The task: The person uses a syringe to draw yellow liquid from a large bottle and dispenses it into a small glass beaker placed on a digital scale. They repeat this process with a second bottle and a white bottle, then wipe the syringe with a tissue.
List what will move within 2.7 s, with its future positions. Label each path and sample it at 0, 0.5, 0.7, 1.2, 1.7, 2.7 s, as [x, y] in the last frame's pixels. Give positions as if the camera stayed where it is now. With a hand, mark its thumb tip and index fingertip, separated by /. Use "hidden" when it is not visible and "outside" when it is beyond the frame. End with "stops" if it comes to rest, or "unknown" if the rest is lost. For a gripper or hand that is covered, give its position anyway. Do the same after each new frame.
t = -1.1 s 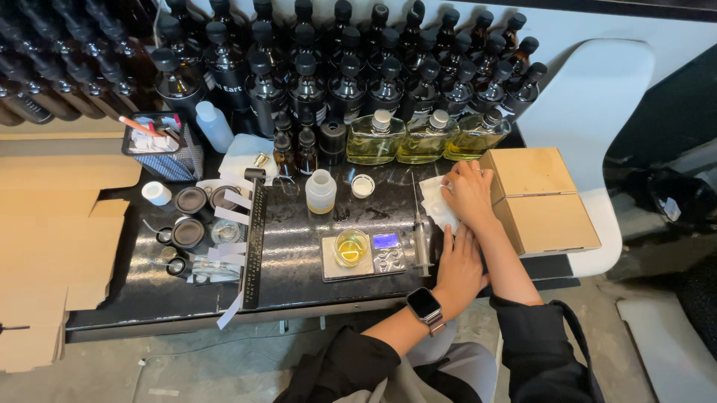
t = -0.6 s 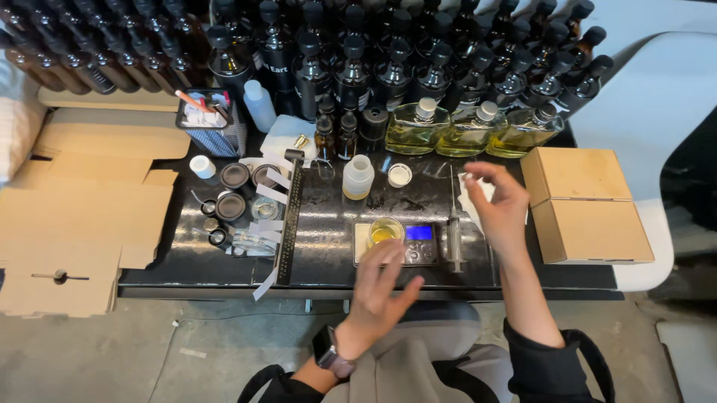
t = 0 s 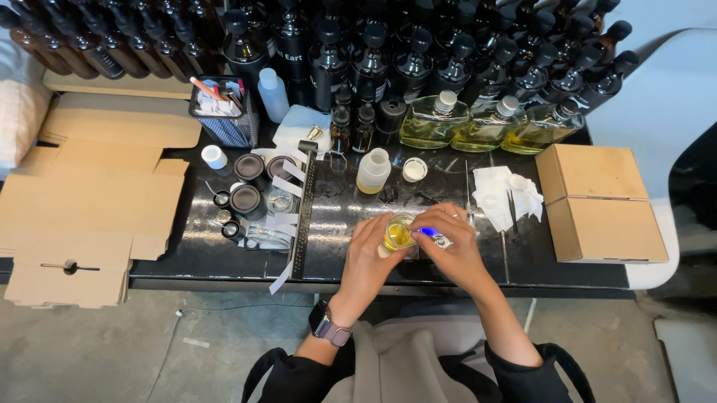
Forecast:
small glass beaker: [399, 234] [418, 238] [450, 254] [673, 270] outside hidden
small white magnetic stir bar: [408, 228] [439, 244] [452, 250] [709, 255] outside hidden
left hand: [409, 252]/[391, 214] [423, 258]/[410, 219] [457, 274]/[447, 231] outside outside unknown
right hand: [412, 232]/[409, 231] [412, 262]/[427, 212] [445, 273]/[461, 232] [688, 284]/[712, 239] outside unknown

